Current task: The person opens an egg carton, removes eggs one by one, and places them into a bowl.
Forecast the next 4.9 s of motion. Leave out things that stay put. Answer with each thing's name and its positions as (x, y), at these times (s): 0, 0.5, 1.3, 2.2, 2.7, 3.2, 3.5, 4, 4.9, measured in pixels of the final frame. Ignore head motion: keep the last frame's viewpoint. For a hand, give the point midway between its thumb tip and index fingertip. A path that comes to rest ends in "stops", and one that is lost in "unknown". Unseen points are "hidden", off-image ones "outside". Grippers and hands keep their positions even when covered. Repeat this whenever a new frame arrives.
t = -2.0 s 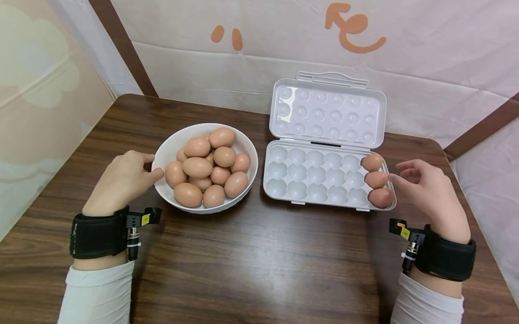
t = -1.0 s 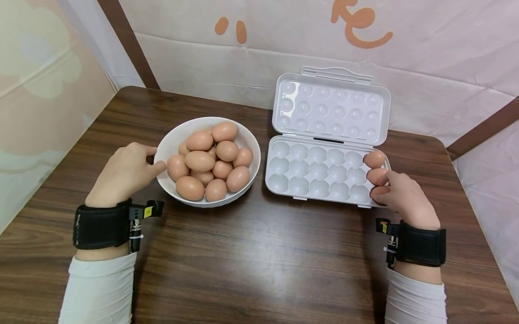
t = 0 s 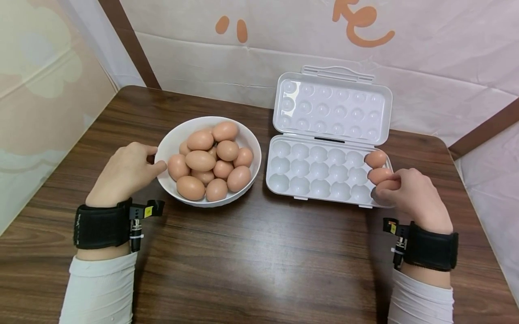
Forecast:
brown egg: (387, 189) (394, 176) (379, 158) (335, 147) (322, 138) (299, 129) (279, 126) (249, 126) (204, 128)
right hand: (383, 193) (376, 175) (367, 155) (322, 144) (310, 137) (287, 129) (268, 126) (235, 126) (192, 127)

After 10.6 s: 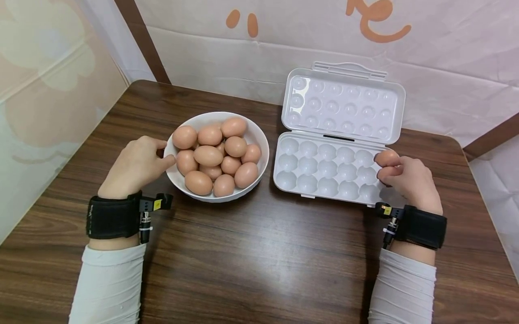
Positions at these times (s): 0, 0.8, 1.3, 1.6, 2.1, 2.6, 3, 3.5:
brown egg: (388, 175) (395, 163) (388, 153) (377, 149) (347, 143) (316, 129) (280, 116) hidden
right hand: (373, 176) (385, 159) (375, 151) (364, 146) (334, 140) (302, 128) (266, 116) unknown

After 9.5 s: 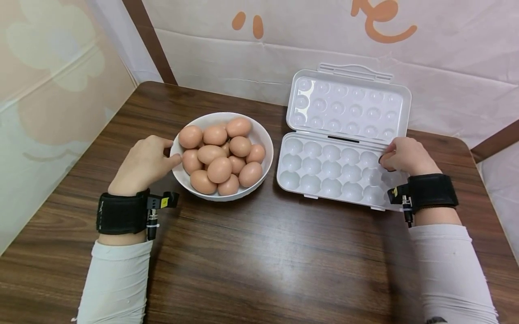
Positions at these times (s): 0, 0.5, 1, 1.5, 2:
brown egg: (388, 161) (389, 161) (382, 147) (357, 132) hidden
right hand: (374, 159) (378, 159) (368, 145) (345, 130) unknown

